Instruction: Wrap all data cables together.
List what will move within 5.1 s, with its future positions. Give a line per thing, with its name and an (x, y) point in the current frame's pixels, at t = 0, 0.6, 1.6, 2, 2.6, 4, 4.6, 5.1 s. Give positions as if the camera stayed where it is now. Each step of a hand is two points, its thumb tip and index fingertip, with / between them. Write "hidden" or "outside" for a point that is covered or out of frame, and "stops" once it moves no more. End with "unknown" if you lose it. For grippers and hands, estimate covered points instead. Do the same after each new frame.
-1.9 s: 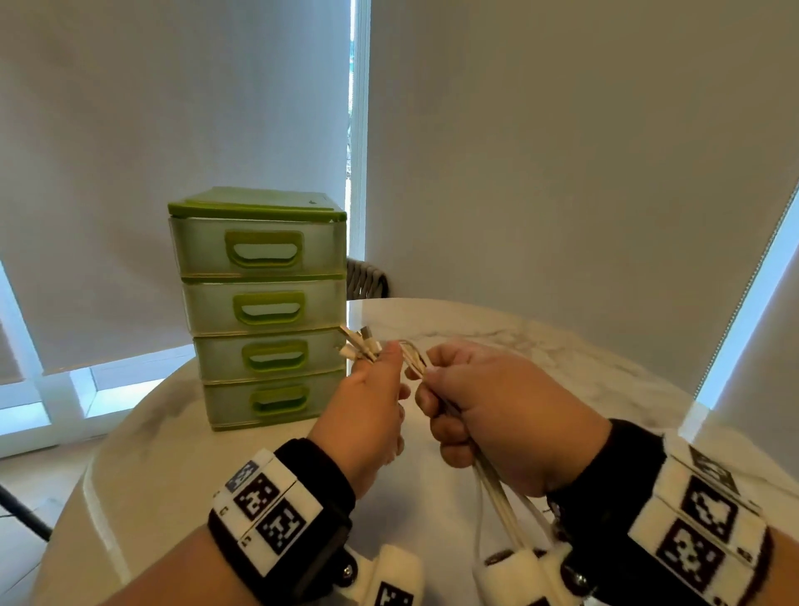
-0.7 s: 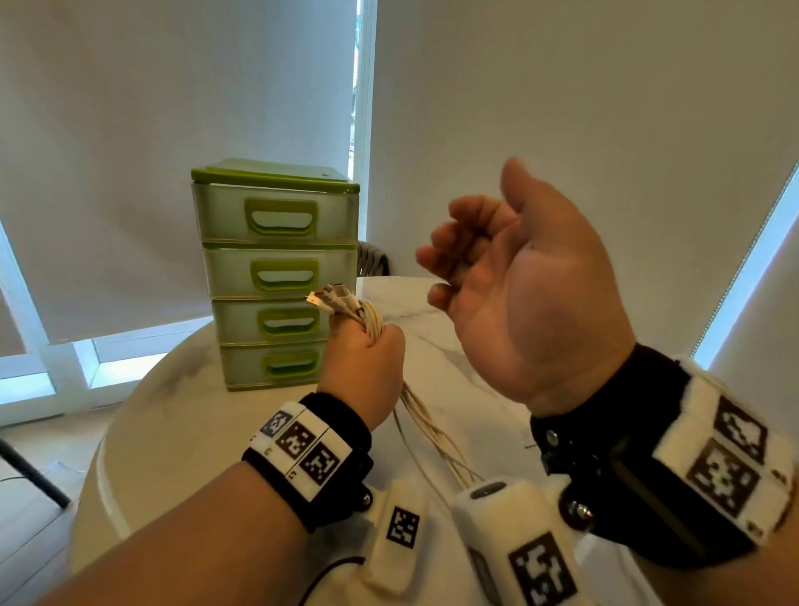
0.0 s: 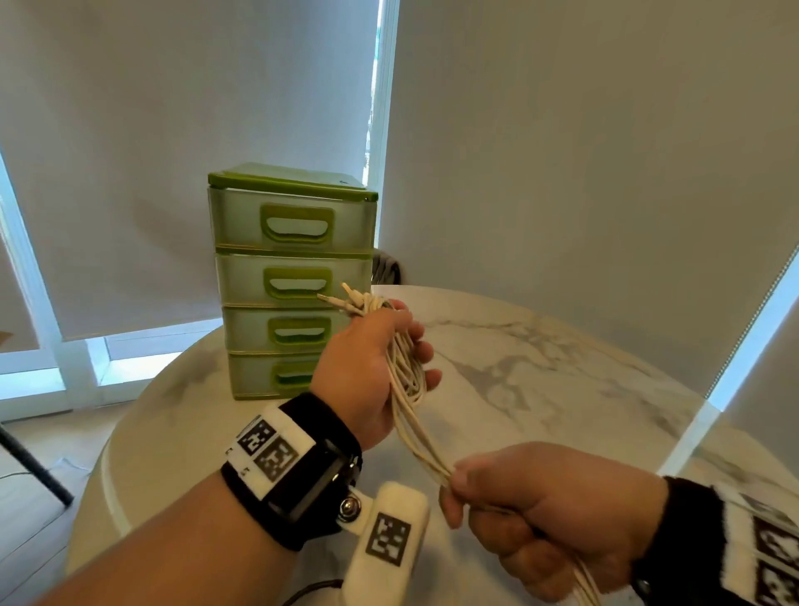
bundle of white data cables: (403, 365) (424, 410) (422, 353) (436, 344) (420, 382) hidden hidden (462, 430)
left hand: (409, 315)/(408, 308) (445, 392)/(464, 373) (455, 325)/(446, 357) (426, 326)/(413, 341) (408, 321)/(424, 366) unknown
right hand: (447, 475)/(447, 511) (444, 418)/(470, 369) (496, 377)/(487, 371) (461, 391)/(439, 374) (430, 436)/(398, 415) unknown

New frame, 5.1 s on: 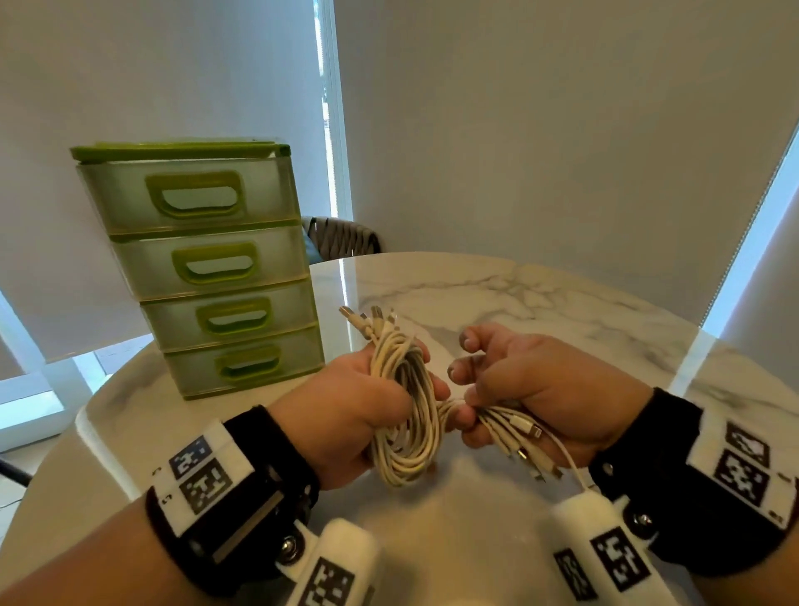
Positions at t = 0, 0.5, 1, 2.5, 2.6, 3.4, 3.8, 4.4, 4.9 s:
bundle of white data cables: (412, 400) (424, 429) (409, 410) (383, 343) (380, 343) (355, 357) (358, 356) (353, 356) (379, 353)
left hand: (401, 426)/(441, 368) (413, 476)/(469, 426) (450, 357)/(468, 384) (422, 316)/(432, 371) (416, 313)/(422, 375) (376, 317)/(373, 320) (360, 345)/(392, 304) (371, 353)/(388, 314) (422, 400)/(419, 363)
right hand: (482, 406)/(462, 341) (464, 412)/(454, 393) (463, 357)/(446, 340) (413, 375)/(401, 374) (413, 375)/(407, 382) (385, 467)/(400, 440) (402, 474)/(403, 470) (461, 396)/(453, 414) (462, 379)/(416, 378)

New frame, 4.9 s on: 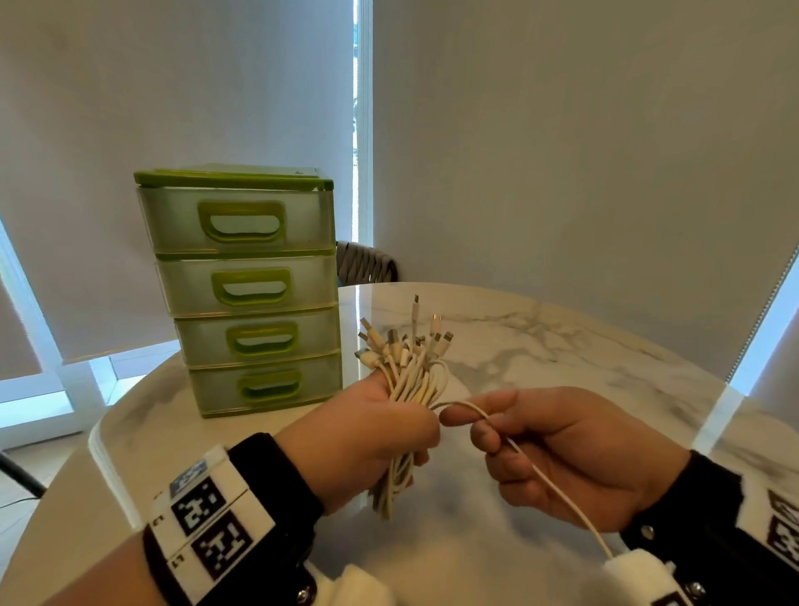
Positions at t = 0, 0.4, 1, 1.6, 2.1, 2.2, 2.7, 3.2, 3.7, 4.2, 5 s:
bundle of white data cables: (407, 390) (425, 397) (415, 387) (373, 380) (396, 421) (406, 442) (386, 414) (433, 404) (373, 356) (367, 357) (393, 406)
left hand: (451, 445)/(445, 402) (495, 402)/(526, 394) (455, 433)/(448, 433) (386, 340)/(393, 333) (410, 411)/(455, 379) (423, 438)/(465, 415) (413, 416)/(429, 374) (503, 430)/(504, 411) (421, 384)/(415, 359) (414, 376)/(408, 363) (407, 404)/(449, 383)
right hand: (491, 425)/(443, 418) (475, 422)/(431, 406) (440, 392)/(415, 466) (405, 485)/(417, 554) (409, 523)/(410, 519) (423, 521)/(441, 479) (497, 405)/(449, 378) (458, 401)/(435, 391) (440, 427)/(421, 457) (374, 513)/(375, 549) (519, 420)/(491, 376)

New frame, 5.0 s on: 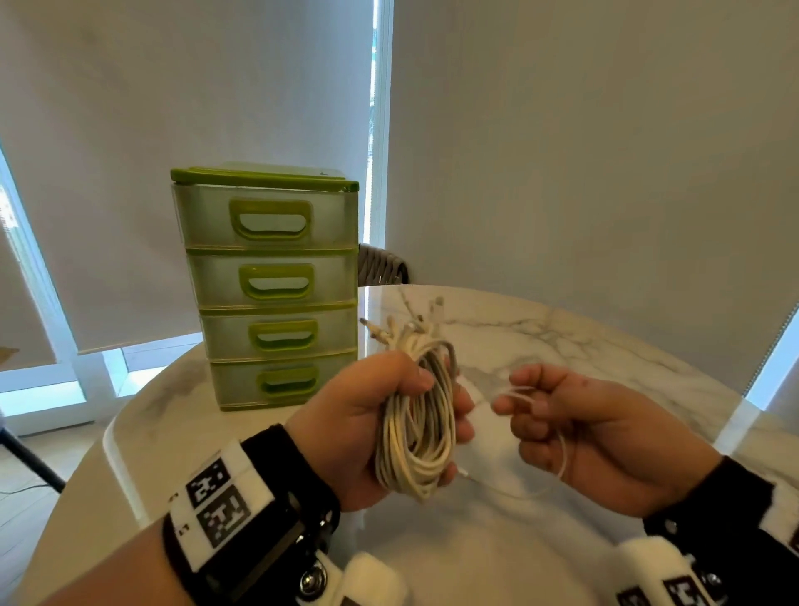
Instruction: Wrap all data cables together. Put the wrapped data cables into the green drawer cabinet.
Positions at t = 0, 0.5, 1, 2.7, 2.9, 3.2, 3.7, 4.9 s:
bundle of white data cables: (416, 406) (416, 423) (413, 373) (497, 416) (500, 451) (484, 471) (494, 406) (427, 377)
left hand: (433, 404)/(472, 386) (446, 416)/(460, 404) (468, 346)/(461, 404) unknown
right hand: (541, 425)/(512, 381) (535, 380)/(496, 344) (436, 462)/(424, 406) (457, 456)/(423, 397) (472, 414)/(436, 390) (455, 437)/(428, 398) (450, 427)/(443, 422) (530, 337)/(406, 370)

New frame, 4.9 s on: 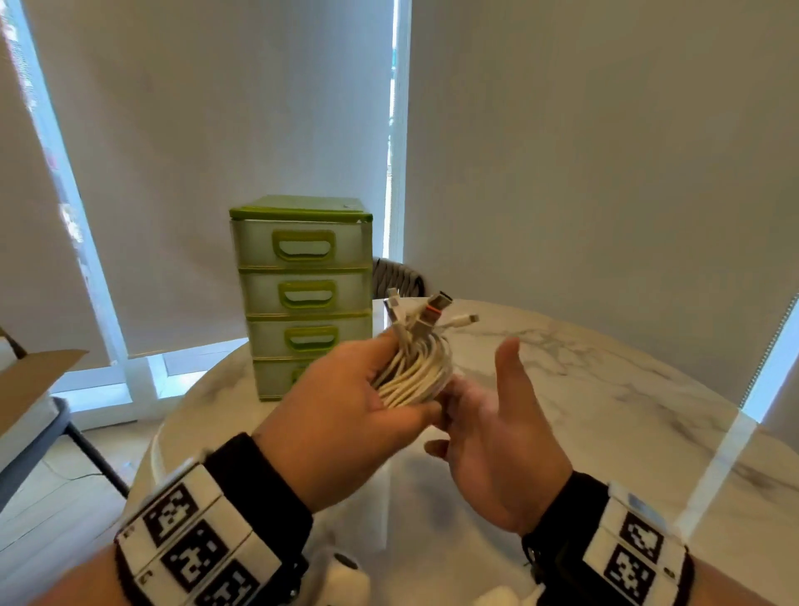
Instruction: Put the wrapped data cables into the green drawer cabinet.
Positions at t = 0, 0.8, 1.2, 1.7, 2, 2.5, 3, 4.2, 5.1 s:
bundle of white data cables: (416, 365) (303, 313) (299, 318) (315, 332) (318, 342) (312, 363) (314, 368) (328, 400) (309, 421)
translucent drawer with green handle: (282, 379) (315, 363) (280, 420) (287, 461) stops
left hand: (448, 412)/(448, 378) (318, 343)/(313, 308) (317, 344)/(313, 303) (346, 353)/(320, 310) (351, 361)/(327, 315) (343, 389)/(323, 342) (337, 394)/(329, 352) (343, 413)/(340, 385) (282, 497)/(329, 390)
right hand: (492, 336)/(405, 365) (352, 335)/(295, 357) (274, 394)/(246, 458) (367, 338)/(349, 330) (357, 344)/(338, 337) (351, 338)/(334, 345) (367, 335)/(340, 341) (345, 360)/(337, 353) (347, 365)/(338, 354)

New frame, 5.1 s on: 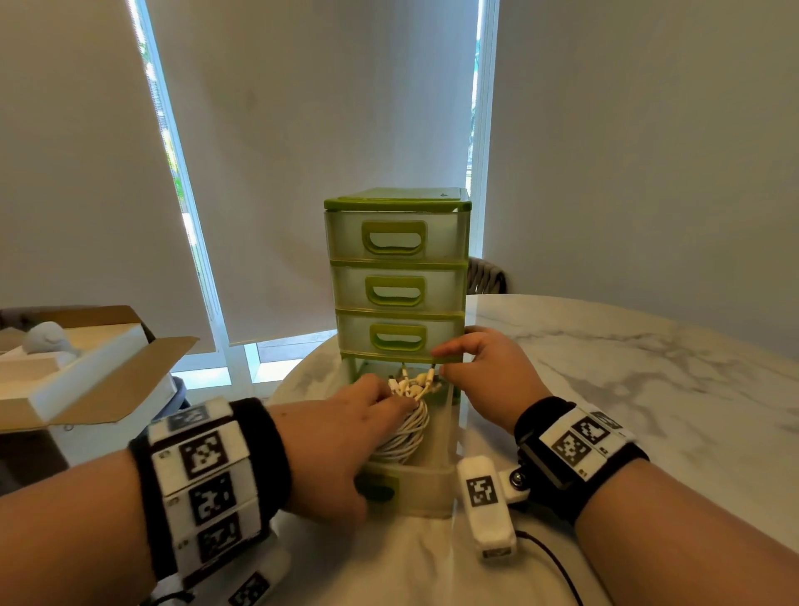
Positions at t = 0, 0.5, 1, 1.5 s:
bundle of white data cables: (403, 425) (404, 409) (399, 371) hidden
translucent drawer with green handle: (397, 481) (396, 458) (403, 399) (411, 374)
left hand: (378, 506)/(424, 394) (385, 452)/(422, 395) (397, 397)/(349, 311) (396, 359)/(358, 313)
right hand: (440, 367)/(430, 354) (443, 349)/(431, 354) (432, 355)/(431, 352) (460, 368)/(437, 353)

